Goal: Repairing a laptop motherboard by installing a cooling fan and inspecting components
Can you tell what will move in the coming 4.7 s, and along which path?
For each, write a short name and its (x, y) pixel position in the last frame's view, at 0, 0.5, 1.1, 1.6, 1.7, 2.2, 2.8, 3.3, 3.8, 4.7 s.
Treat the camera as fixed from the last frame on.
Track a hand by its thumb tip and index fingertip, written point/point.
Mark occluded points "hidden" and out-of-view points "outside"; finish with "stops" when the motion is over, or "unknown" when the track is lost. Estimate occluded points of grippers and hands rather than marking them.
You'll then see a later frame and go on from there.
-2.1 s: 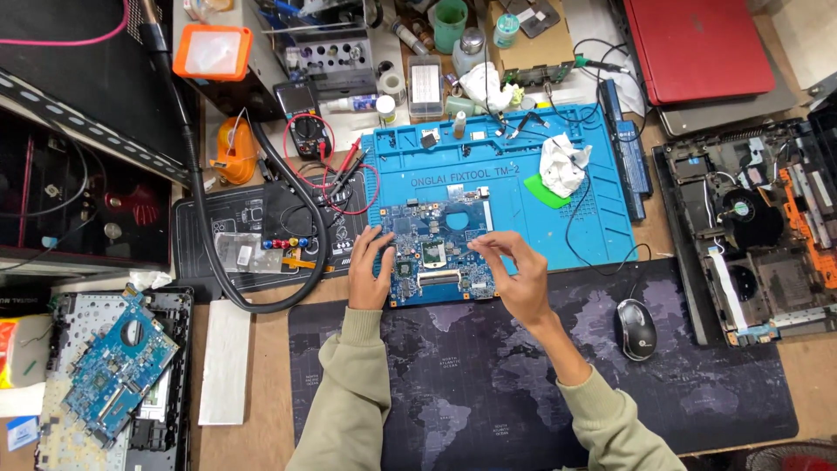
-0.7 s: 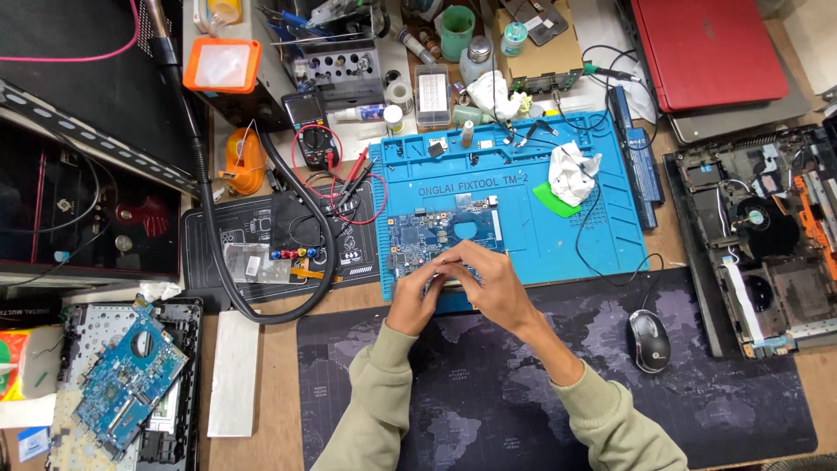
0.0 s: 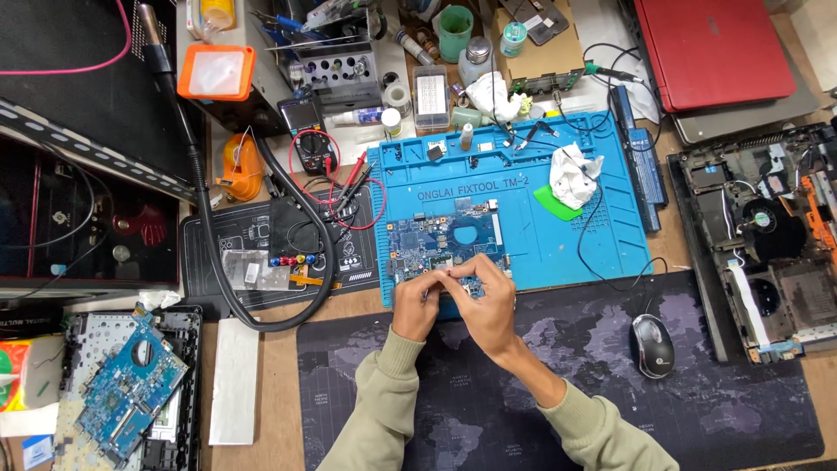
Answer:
small screwdriver: (442, 273) (442, 271) (442, 271) (441, 273) (440, 275) (442, 276) (441, 279) (449, 275) (448, 269) (448, 257)
left hand: (439, 278)/(454, 278) (443, 276)/(453, 279) (441, 276)/(452, 281) (440, 275)/(453, 276) (440, 274)/(453, 278) (440, 277)/(452, 277) (441, 278)/(452, 274) (441, 272)/(450, 268) (424, 277)/(434, 269) (405, 264)/(420, 251)
right hand: (440, 274)/(450, 277) (438, 274)/(445, 274) (441, 275)/(446, 276) (440, 275)/(445, 276) (439, 277)/(444, 276) (438, 281)/(446, 281) (437, 290)/(443, 287) (457, 279)/(451, 273) (475, 270)/(473, 264) (474, 248)/(473, 245)

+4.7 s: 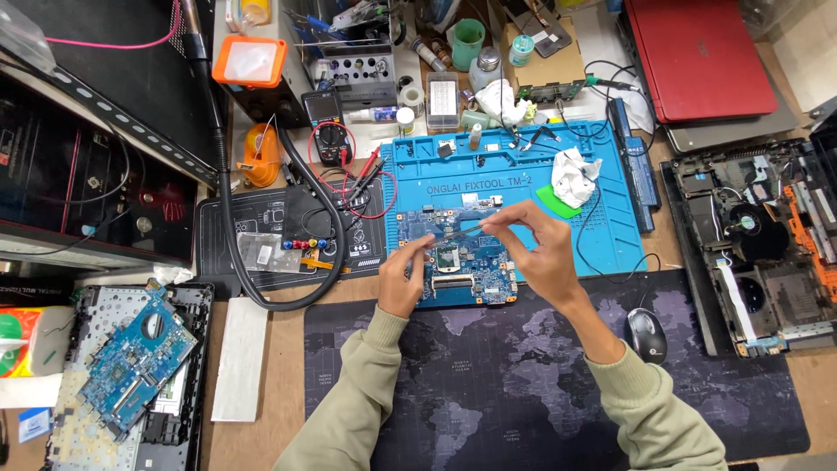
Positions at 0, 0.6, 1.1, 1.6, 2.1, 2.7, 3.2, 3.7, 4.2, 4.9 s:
small screwdriver: (466, 232) (397, 116) (344, 72) (345, 66) (356, 61) (361, 58) (353, 63) hidden hidden hidden
left hand: (418, 249)/(433, 236) (381, 234)/(395, 224) stops
right hand: (490, 225)/(490, 220) (400, 109)/(399, 110) (346, 67)/(344, 67) (352, 61)/(350, 66) (359, 54)/(358, 57) (364, 43)/(364, 46) (358, 58)/(358, 62) (360, 72)/(366, 73) (405, 144)/(404, 136) (456, 265)/(456, 247)

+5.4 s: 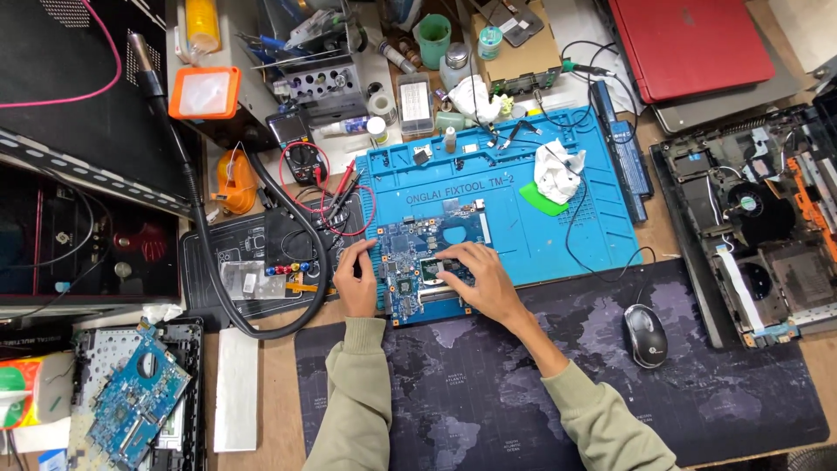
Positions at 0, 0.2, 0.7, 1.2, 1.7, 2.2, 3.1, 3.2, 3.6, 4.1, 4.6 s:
green CPU chip: (432, 270) (432, 269) (439, 261) (444, 259) (445, 256) (445, 257) (475, 196) (496, 145) (521, 61) (515, 51) (513, 54)
left hand: (361, 252)/(376, 243) (361, 253)/(374, 243) (407, 262)/(412, 256) (433, 269)/(433, 272) (432, 264)/(434, 271) (432, 264)/(435, 271) (374, 260)/(380, 263) (364, 263)/(370, 265) (361, 261)/(372, 257) stops
right hand: (439, 272)/(436, 258) (445, 267)/(437, 261) (455, 258)/(447, 251) (460, 255)/(452, 245) (452, 264)/(449, 240) (446, 272)/(444, 242) (466, 211)/(478, 194) (490, 160)/(502, 148) (508, 64)/(535, 57) (505, 54)/(515, 35) (472, 39)/(481, 32)

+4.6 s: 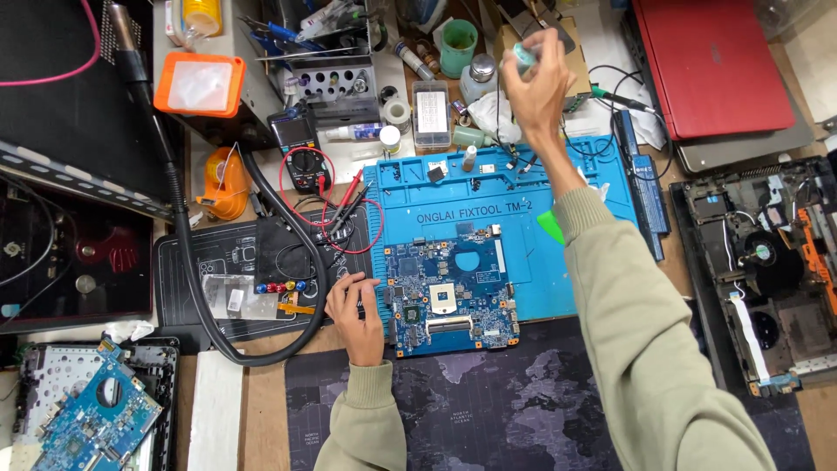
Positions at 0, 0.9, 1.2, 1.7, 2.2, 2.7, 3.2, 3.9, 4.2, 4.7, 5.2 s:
blue laptop motherboard: (450, 294) (450, 294) (450, 294) (449, 302) (450, 304) (445, 314) (356, 310) (418, 309) (448, 305) stops
small teal-lidded jar: (524, 56) (435, 123) stops
left hand: (366, 287)/(379, 282) (368, 287)/(379, 290) (374, 286)/(381, 289) (377, 290)/(379, 290) (480, 333)/(479, 313) (505, 350)/(468, 299) (348, 335)/(345, 300) (332, 328)/(343, 300) (371, 323)/(374, 297) (379, 301)/(383, 305) (402, 263)/(398, 258)
right hand: (508, 56)/(518, 50) (478, 132)/(473, 124) (498, 244)/(493, 239) (500, 282)/(497, 270) (502, 300)/(507, 284) (530, 296)/(516, 287) (395, 367)/(379, 332) (507, 295)/(492, 283) (530, 287)/(521, 278) (512, 273)/(505, 267) (509, 269)/(510, 257)

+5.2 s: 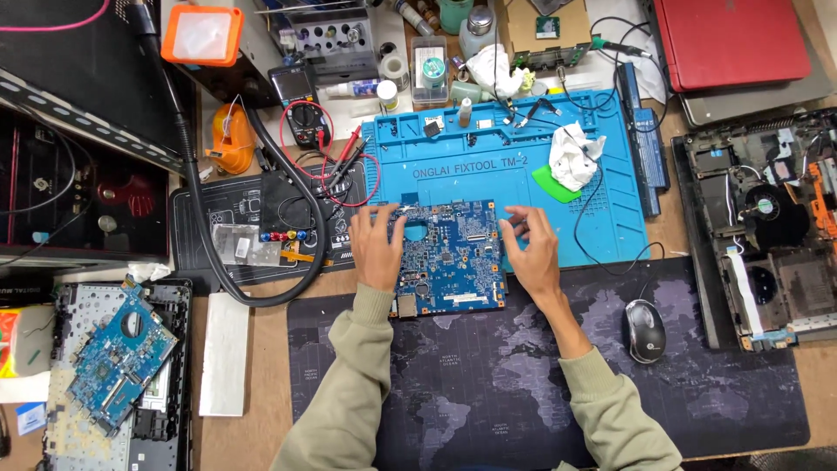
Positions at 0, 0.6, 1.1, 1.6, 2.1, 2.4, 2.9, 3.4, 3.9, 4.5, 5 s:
blue laptop motherboard: (445, 258) (445, 258) (445, 258) (445, 258) (443, 259) (444, 263) (461, 347) (465, 387) (467, 388) (464, 383) (462, 374)
left hand: (400, 218)/(397, 214) (389, 199)/(390, 207) (361, 205)/(358, 220) (406, 210)/(404, 213) (390, 203)/(393, 209) (383, 213)/(382, 213) (387, 290)/(381, 270) (376, 330)/(373, 312) (390, 319)/(381, 306) (387, 304)/(391, 311) (346, 309)/(348, 313)
right hand: (503, 225)/(506, 213) (500, 227)/(500, 216) (499, 225)/(498, 217) (499, 227)/(498, 219) (494, 228)/(497, 216) (492, 231)/(499, 217) (559, 286)/(566, 277) (584, 332)/(586, 317) (584, 335)/(590, 320) (576, 337)/(580, 321) (579, 329)/(585, 313)

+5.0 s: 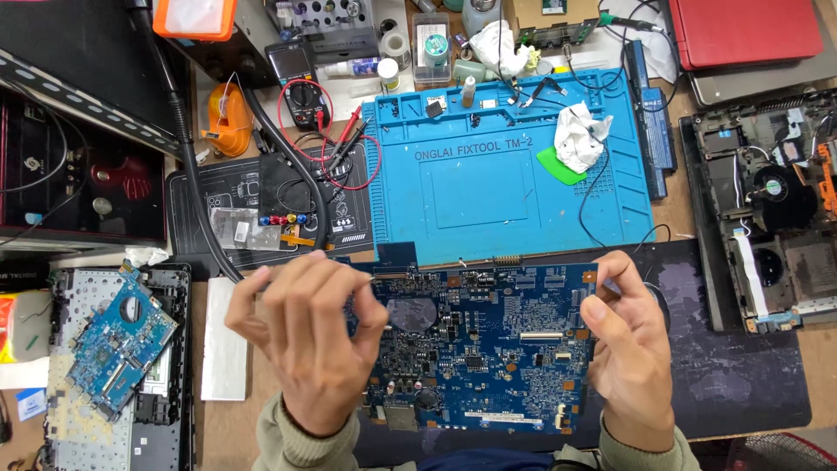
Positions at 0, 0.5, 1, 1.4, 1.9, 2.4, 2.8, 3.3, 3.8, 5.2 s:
blue laptop motherboard: (471, 348) (468, 351) (475, 331) (472, 335) (470, 336) (469, 342) (463, 328) (451, 266) (447, 249) (443, 245)
small clear spray bottle: (468, 92) (468, 92) (468, 92) (468, 92) (468, 92) (468, 92) (468, 92) (468, 92) (468, 92) (439, 243)
left hand: (355, 278)/(358, 282) (289, 267)/(300, 279) (429, 293)/(423, 273) (478, 281)/(472, 263) (452, 260)/(456, 270) (391, 255)/(404, 273) (330, 217)/(334, 218) (374, 241)/(387, 238) (387, 228)/(383, 219) (417, 247)/(423, 241)
right hand: (592, 300)/(597, 285) (595, 299)/(599, 284) (584, 300)/(592, 287) (581, 306)/(588, 294) (577, 306)/(580, 297) (577, 306)/(579, 296) (572, 289)/(577, 280) (532, 221)/(537, 215) (501, 207)/(503, 201) (441, 253)/(435, 235)

